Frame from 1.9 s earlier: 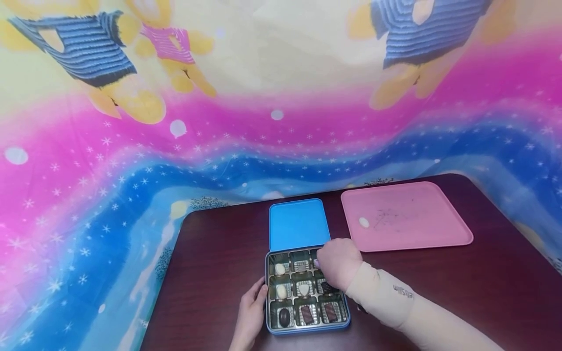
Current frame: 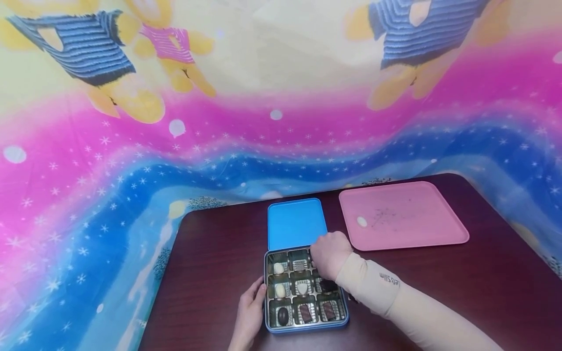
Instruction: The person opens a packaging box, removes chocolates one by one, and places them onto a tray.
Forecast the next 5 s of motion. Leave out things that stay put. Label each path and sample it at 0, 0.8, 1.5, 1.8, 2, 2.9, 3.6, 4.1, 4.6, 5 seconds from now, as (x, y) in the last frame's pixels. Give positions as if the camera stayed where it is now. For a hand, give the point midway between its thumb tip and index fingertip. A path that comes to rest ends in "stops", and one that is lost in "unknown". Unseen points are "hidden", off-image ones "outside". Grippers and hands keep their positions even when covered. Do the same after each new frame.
pink plastic tongs: (313, 263) (319, 259) (334, 234) (356, 222) (365, 218) (375, 232) (374, 232) (372, 222) (354, 222) (340, 233)
dark rectangular chocolate: hidden hidden (324, 231) (346, 217) (352, 213) (368, 230) stops
right hand: (325, 265) (329, 261) (354, 239) (376, 226) (385, 224) (384, 233) (385, 233) (387, 229) (370, 231) (351, 238)

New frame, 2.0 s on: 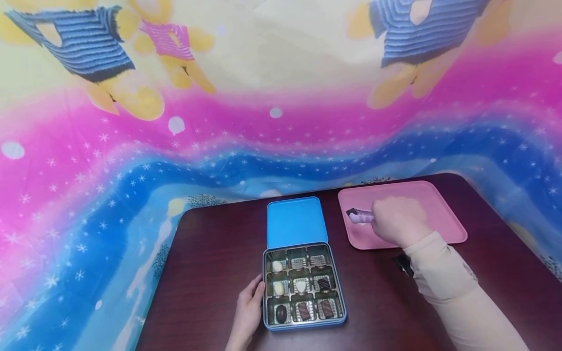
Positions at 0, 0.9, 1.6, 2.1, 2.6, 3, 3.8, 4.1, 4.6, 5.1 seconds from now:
pink plastic tongs: (364, 216) (374, 231) (373, 231) (371, 221) (353, 221) (338, 232) (315, 270) (314, 276) (306, 281) (301, 282)
dark rectangular chocolate: (351, 212) (366, 229) stops
right hand: (384, 223) (382, 232) (384, 232) (386, 228) (369, 230) (350, 237) (327, 271) (327, 276) (321, 278) (313, 283)

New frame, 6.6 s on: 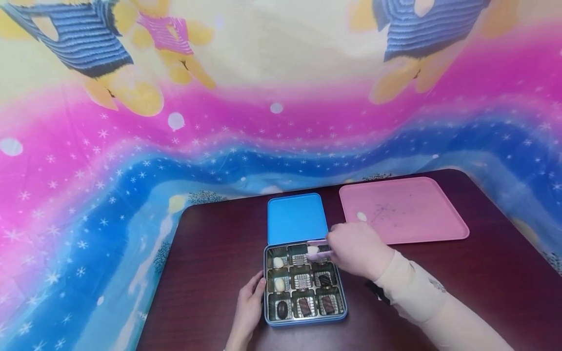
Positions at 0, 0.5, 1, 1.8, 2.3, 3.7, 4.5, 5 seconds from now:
pink plastic tongs: (321, 250) (353, 222) (375, 210) (385, 212) (387, 215) (358, 222) (334, 264) (331, 271)
white heart-shaped chocolate: (313, 251) (341, 223) (362, 210) (374, 212) (375, 215) hidden (376, 215) (376, 215)
right hand: (338, 252) (369, 229) (389, 216) (397, 218) (400, 222) (368, 226) (347, 266) (350, 274)

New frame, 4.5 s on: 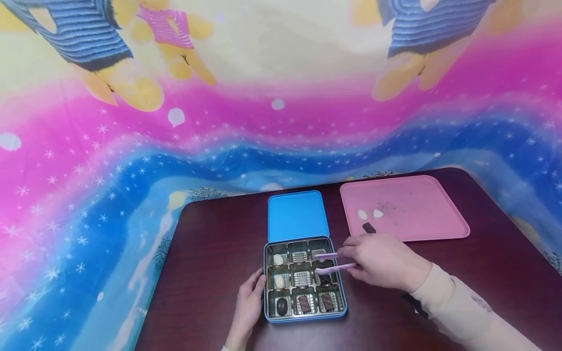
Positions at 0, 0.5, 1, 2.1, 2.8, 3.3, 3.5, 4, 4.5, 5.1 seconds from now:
pink plastic tongs: (335, 262) (332, 270) (328, 272) (326, 274) (325, 275) (323, 275) (326, 276) (325, 276) (326, 266) (329, 271)
right hand: (348, 265) (351, 272) (346, 272) (333, 275) (335, 274) (332, 277) (334, 276) (333, 274) (341, 266) (340, 269)

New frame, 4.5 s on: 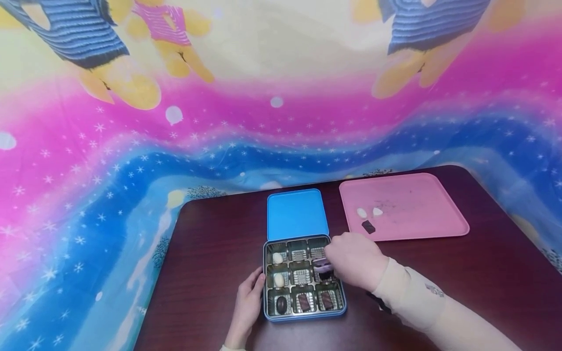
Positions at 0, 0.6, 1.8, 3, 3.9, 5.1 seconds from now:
pink plastic tongs: (325, 265) (328, 270) (331, 255) (387, 210) (393, 222) (393, 232)
dark square chocolate: (324, 274) (325, 272) (323, 254) (373, 205) (381, 220) (382, 228)
right hand: (340, 265) (339, 268) (348, 258) (396, 217) (401, 224) (406, 235)

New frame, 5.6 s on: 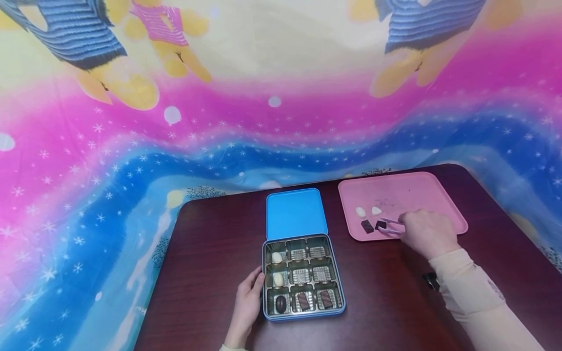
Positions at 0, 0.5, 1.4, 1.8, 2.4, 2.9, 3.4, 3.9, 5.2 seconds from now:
pink plastic tongs: (393, 228) (393, 212) (331, 248) (305, 252) (287, 252) (278, 256) hidden hidden (288, 237)
white oval chocolate: (277, 257) (277, 257) (277, 257) (277, 257) (277, 257) hidden hidden hidden (282, 236)
right hand: (405, 230) (401, 221) (340, 249) (315, 256) (302, 257) (290, 257) (278, 256) (276, 257) (303, 238)

